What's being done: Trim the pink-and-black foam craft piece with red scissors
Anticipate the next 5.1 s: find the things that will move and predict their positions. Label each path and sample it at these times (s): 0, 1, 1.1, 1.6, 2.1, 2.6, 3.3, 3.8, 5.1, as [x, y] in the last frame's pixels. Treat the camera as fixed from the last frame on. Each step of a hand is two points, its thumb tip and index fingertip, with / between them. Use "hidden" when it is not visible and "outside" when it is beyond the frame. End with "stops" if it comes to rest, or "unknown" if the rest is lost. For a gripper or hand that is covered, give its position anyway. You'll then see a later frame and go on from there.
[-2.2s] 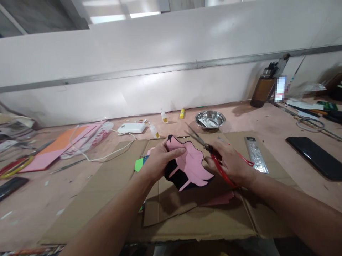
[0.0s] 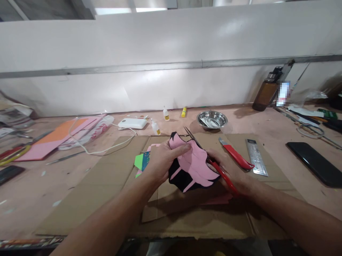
pink-and-black foam craft piece: [191, 164] [183, 167] [183, 168] [184, 171] [183, 171] [182, 171] [181, 171] [183, 164] [184, 166]
red-handled scissors: [212, 161] [213, 154] [212, 154] [211, 156] [211, 156] [211, 157] stops
left hand: [194, 146]/[191, 143] [192, 152]/[192, 149] [193, 154]/[192, 151] [195, 157]/[192, 154] [192, 157]/[190, 157] [190, 159]/[193, 157] [190, 159]/[191, 155] [188, 158]/[189, 157] [193, 160]/[191, 160]
right hand: [207, 169]/[203, 169] [210, 163]/[206, 156] [211, 164]/[207, 158] [211, 166]/[207, 158] [210, 167]/[207, 159] [211, 166]/[208, 160] [212, 165]/[209, 159] [213, 165]/[208, 157] [210, 172]/[204, 157]

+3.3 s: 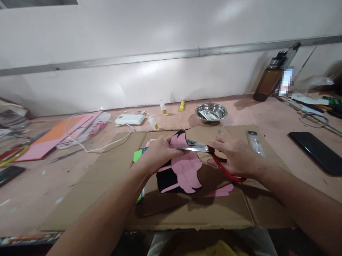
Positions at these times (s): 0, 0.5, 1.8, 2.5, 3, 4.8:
pink-and-black foam craft piece: [180, 166] [182, 158] [183, 160] stops
right hand: [212, 158]/[209, 152] [213, 158]/[208, 150] [209, 166]/[203, 151] [209, 167]/[203, 152] [209, 170]/[204, 154] [211, 170]/[208, 156]

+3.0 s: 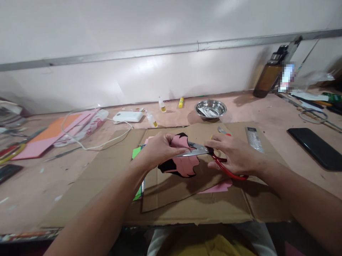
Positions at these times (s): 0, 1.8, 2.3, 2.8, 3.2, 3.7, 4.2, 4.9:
right hand: [208, 166]/[203, 151] [210, 167]/[207, 153] [209, 167]/[206, 152] [209, 166]/[207, 154] [209, 169]/[205, 153] [209, 168]/[208, 155] [209, 170]/[205, 152] [210, 170]/[207, 155]

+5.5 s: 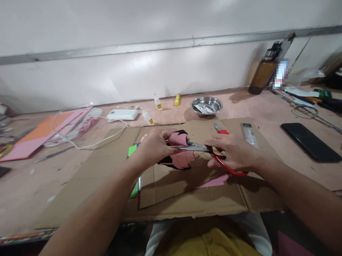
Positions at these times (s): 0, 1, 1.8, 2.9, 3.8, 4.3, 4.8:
pink-and-black foam craft piece: [178, 152] [174, 146] [176, 152] [176, 153] [172, 147] [176, 148] [176, 149]
red-handled scissors: [209, 149] [215, 140] [212, 147] [212, 147] [214, 143] stops
left hand: [186, 151]/[186, 147] [182, 137]/[177, 139] [184, 149]/[183, 149] [184, 148]/[180, 151] [181, 137]/[176, 138] [183, 137]/[181, 139] [182, 138]/[180, 143]
right hand: [207, 165]/[204, 152] [209, 150]/[209, 145] [210, 153]/[207, 149] [211, 155]/[207, 148] [212, 150]/[209, 146] stops

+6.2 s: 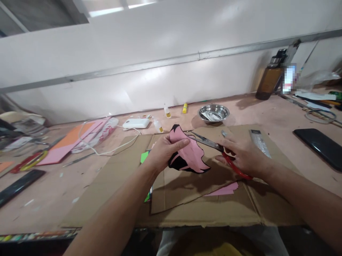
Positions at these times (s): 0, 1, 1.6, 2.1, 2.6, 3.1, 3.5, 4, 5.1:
pink-and-black foam craft piece: [188, 152] [188, 154] [188, 153] [189, 154] [189, 155] [191, 159] [185, 153] [184, 156] [186, 157]
red-handled scissors: [221, 149] [221, 150] [221, 149] [221, 149] [229, 139] [211, 143] [222, 142] [232, 149] [233, 152]
left hand: [192, 142]/[190, 144] [192, 142]/[191, 145] [193, 142]/[191, 143] [193, 142]/[191, 143] [193, 143]/[190, 144] [197, 153]/[191, 149] [192, 143]/[187, 148] [190, 147]/[185, 151] [193, 150]/[189, 154]
right hand: [217, 157]/[216, 149] [218, 157]/[217, 150] [217, 156]/[216, 150] [217, 157]/[216, 151] [220, 145]/[220, 140] [196, 152]/[195, 140] [217, 151]/[215, 147] [235, 152]/[227, 150] [242, 154]/[228, 153]

